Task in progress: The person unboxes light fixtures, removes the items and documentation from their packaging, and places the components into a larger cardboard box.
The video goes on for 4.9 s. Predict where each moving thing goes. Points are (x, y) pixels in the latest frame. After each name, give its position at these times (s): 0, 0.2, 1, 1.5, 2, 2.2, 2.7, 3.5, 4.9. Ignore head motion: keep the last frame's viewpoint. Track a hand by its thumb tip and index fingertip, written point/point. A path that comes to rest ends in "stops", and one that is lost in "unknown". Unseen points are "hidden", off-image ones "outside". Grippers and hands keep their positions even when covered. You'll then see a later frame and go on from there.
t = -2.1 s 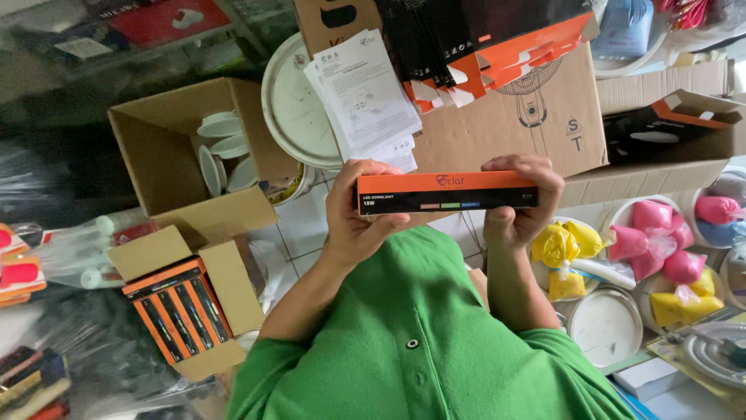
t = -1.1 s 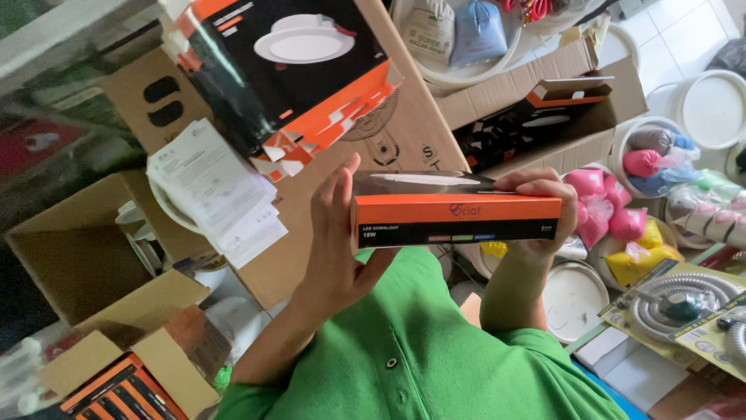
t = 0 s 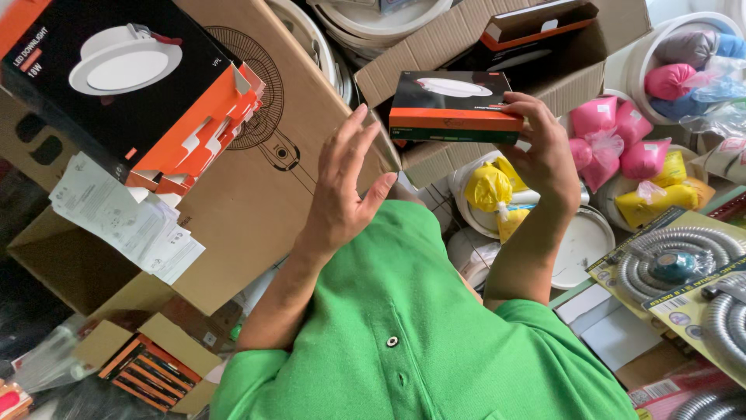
closed black and orange downlight box: (452, 107) (442, 109) (414, 121) (406, 119) (398, 102) stops
black and orange downlight box with open flaps: (122, 76) (122, 76) (122, 76) (122, 76) (122, 76) (122, 76) (122, 76) (137, 9) (176, 74)
left hand: (394, 176)/(376, 124) (392, 171)/(371, 123) (389, 173)/(372, 128) (389, 173)/(374, 126) (388, 177)/(374, 130) (389, 181)/(374, 133) (252, 185)/(217, 160) (178, 106)/(104, 79) (156, 174)/(93, 134)
right hand: (493, 139)/(506, 107) (493, 130)/(486, 98) (461, 105)/(439, 85) (432, 111)/(441, 76) (414, 123)/(424, 84) (412, 124)/(412, 91) (319, 111)/(299, 77) (244, 37)/outside (273, 114)/(267, 58)

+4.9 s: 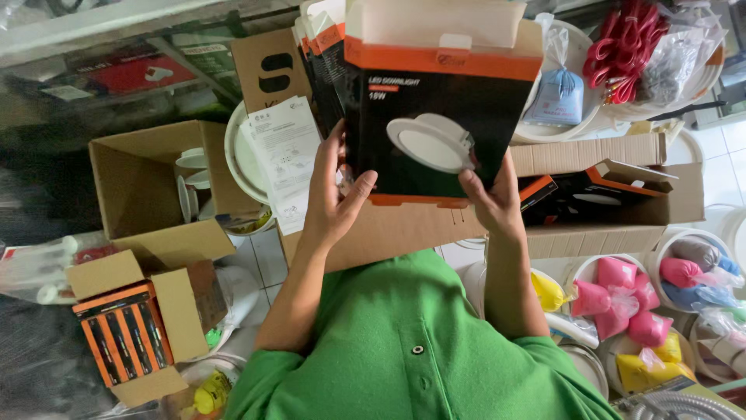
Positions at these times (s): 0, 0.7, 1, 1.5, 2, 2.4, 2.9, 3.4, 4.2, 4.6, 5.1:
black and orange downlight box with open flaps: (434, 117) (388, 121) (378, 125) (329, 232) (343, 248) (354, 236) (355, 232) (331, 229) (293, 233) (266, 241) (288, 238)
left hand: (373, 173)/(344, 125) (332, 186)/(321, 138) (361, 216)/(317, 168) (310, 303)/(254, 260) (283, 233)/(260, 187) (286, 222)/(285, 182) (300, 224)/(298, 200) (279, 212)/(284, 185) (256, 203)/(262, 181) (237, 265)/(204, 211) (261, 249)/(243, 201)
right hand: (465, 171)/(482, 134) (448, 159)/(475, 109) (461, 152)/(462, 109) (459, 246)/(428, 179) (422, 229)/(444, 165) (431, 214)/(440, 166) (435, 205)/(437, 169) (418, 203)/(426, 167) (388, 221)/(402, 176) (398, 238)/(410, 178) (403, 237)/(409, 184)

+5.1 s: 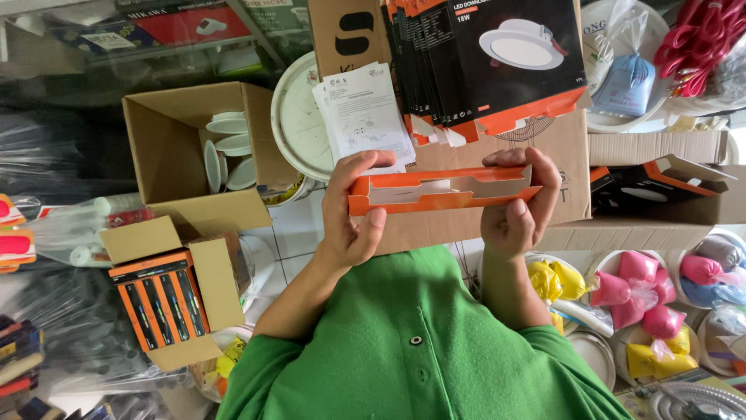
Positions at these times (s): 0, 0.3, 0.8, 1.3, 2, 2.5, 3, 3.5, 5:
black and orange downlight box with open flaps: (443, 190) (434, 204) (365, 164) (383, 191) (399, 182) (398, 182) (401, 179) (421, 169) (402, 163)
left hand: (382, 205)/(369, 154) (348, 251)/(352, 175) (307, 234)/(286, 198) (302, 241)/(293, 189) (330, 209)/(323, 166) (344, 204)/(307, 174) (342, 194)/(328, 177) (345, 203)/(274, 159) (330, 186)/(301, 122)
right hand: (521, 202)/(531, 149) (519, 217)/(527, 157) (446, 176)/(447, 123) (468, 209)/(476, 156) (470, 175)/(495, 145) (468, 155)/(495, 144) (468, 148)/(485, 147) (469, 196)/(510, 147) (476, 176)/(539, 113)

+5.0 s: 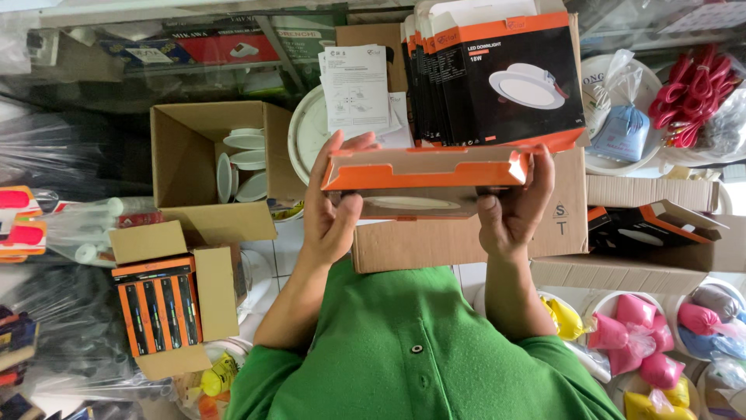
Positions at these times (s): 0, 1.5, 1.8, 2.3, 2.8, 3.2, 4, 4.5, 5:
black and orange downlight box with open flaps: (422, 181) (430, 193) (433, 194) (430, 199) (430, 204) (426, 202) (411, 230) (389, 120) (373, 115)
left hand: (356, 195)/(336, 137) (359, 199)/(363, 184) (360, 205)/(369, 197) (365, 211)/(339, 185) (362, 210)/(359, 190) (358, 209)/(357, 199) (342, 265)/(325, 253) (328, 130)/(319, 95) (310, 126)/(302, 92)
right hand: (487, 199)/(546, 147) (481, 221)/(483, 212) (484, 214)/(486, 197) (497, 208)/(498, 191) (492, 198)/(514, 185) (485, 211)/(498, 193) (506, 250)/(508, 220) (459, 114)/(461, 78) (444, 125)/(442, 81)

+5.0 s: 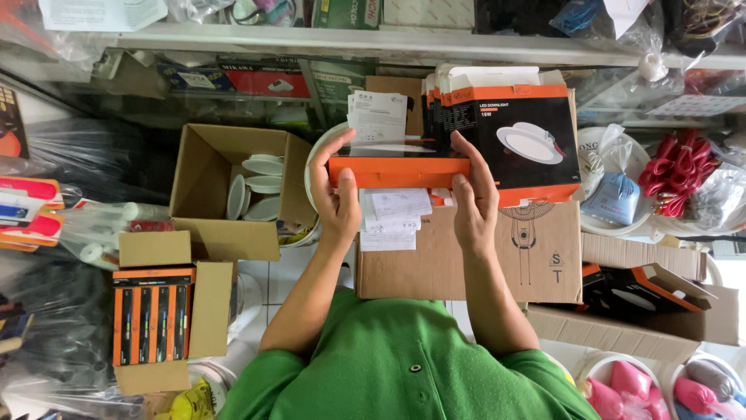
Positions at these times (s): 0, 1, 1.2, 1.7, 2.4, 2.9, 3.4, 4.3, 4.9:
black and orange downlight box with open flaps: (399, 163) (405, 166) (405, 166) (406, 168) (407, 168) (407, 169) (405, 167) (408, 163) (422, 168)
left hand: (345, 167)/(342, 138) (351, 182)/(360, 154) (353, 184)/(361, 159) (355, 185)/(362, 161) (356, 192)/(367, 167) (352, 198)/(367, 165) (352, 180)/(361, 172) (357, 173)/(366, 170) (371, 198)/(360, 147)
right hand: (459, 178)/(460, 141) (463, 178)/(463, 148) (462, 179)/(462, 152) (430, 188)/(456, 157) (429, 183)/(458, 163) (432, 186)/(457, 163) (457, 189)/(463, 154) (466, 185)/(472, 153) (459, 191)/(495, 161)

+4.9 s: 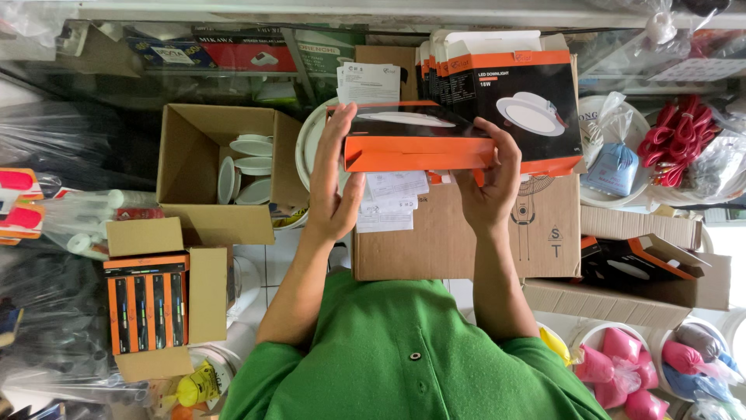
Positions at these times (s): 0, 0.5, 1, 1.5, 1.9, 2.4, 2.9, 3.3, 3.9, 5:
black and orange downlight box with open flaps: (414, 138) (431, 166) (423, 164) (451, 144) (428, 137) (433, 150) (319, 119) (288, 120) (325, 129) (318, 129)
left hand: (360, 172)/(347, 117) (366, 187)/(350, 141) (345, 187)/(336, 144) (390, 179)/(366, 123) (376, 179)/(348, 116) (373, 239)/(371, 138) (291, 175)/(251, 151) (256, 165)/(223, 151) (287, 169)/(247, 138) (276, 169)/(241, 140)
right hand: (453, 161)/(491, 128) (465, 174)/(505, 137) (468, 187)/(501, 153) (499, 172)/(528, 140) (492, 183)/(509, 130) (542, 174)/(495, 128) (460, 175)/(465, 137) (396, 156)/(393, 136) (384, 148)/(382, 132) (406, 152)/(400, 128)

